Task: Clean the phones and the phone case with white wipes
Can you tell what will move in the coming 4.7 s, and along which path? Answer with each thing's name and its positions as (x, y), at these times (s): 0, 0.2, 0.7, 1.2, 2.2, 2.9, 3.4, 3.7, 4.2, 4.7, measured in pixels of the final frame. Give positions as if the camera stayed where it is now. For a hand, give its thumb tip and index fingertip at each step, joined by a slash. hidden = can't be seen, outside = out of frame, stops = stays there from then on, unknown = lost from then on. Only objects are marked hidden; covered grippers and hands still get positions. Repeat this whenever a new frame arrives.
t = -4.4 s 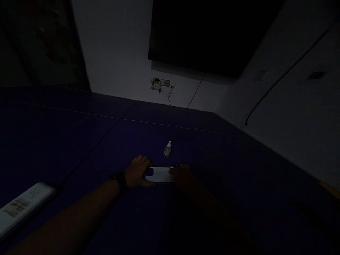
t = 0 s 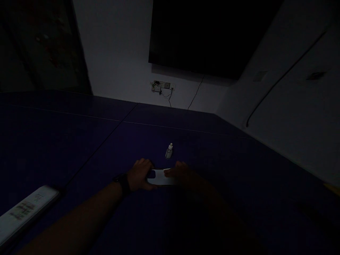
white round wipe: (166, 171) (166, 171) (167, 171) (173, 169) (174, 169) (169, 170) (157, 176) (165, 176) (159, 174) (166, 176)
right hand: (172, 177)/(163, 178) (172, 177)/(164, 176) (174, 175)/(164, 176) (180, 174)/(171, 176) (179, 174)/(172, 176) (176, 175)/(166, 176) (164, 184)/(153, 187) (168, 183)/(161, 184) (165, 183)/(159, 185) (171, 184)/(165, 184)

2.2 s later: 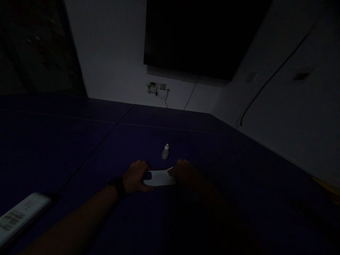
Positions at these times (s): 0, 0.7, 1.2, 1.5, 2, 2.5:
white round wipe: (170, 170) (165, 171) (154, 178) (161, 177) (156, 176) (162, 177)
right hand: (175, 175)/(169, 177) (173, 176)/(163, 177) (160, 185)/(150, 189) (164, 184)/(157, 186) (161, 184)/(155, 186) (167, 185)/(162, 185)

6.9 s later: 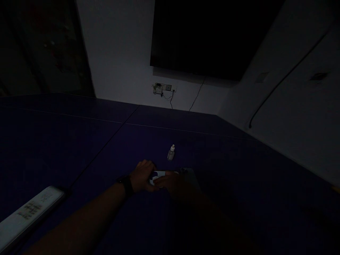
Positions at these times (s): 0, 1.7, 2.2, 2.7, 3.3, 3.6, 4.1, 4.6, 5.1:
white round wipe: (156, 178) (162, 177) (166, 178) (162, 174) (167, 175) (169, 176) (166, 173) (168, 173) (170, 175)
right hand: (162, 185)/(154, 190) (171, 184)/(161, 183) (169, 184)/(162, 187) (167, 181)/(159, 182) (174, 182)/(164, 182) (177, 182)/(166, 182) (177, 181)/(165, 180) (176, 181)/(165, 180) (178, 185)/(168, 182)

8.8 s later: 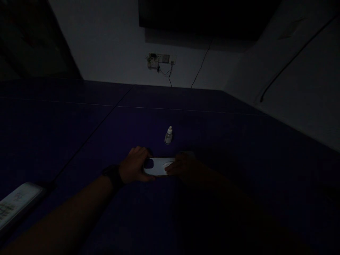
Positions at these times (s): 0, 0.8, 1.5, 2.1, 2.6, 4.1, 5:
white round wipe: (168, 166) (166, 166) (168, 167) (174, 158) (177, 161) (175, 166) (177, 165)
right hand: (174, 175)/(165, 178) (174, 175)/(164, 177) (174, 174)/(165, 176) (181, 166)/(171, 163) (179, 170)/(175, 168) (181, 173)/(179, 175) (183, 173)/(174, 171)

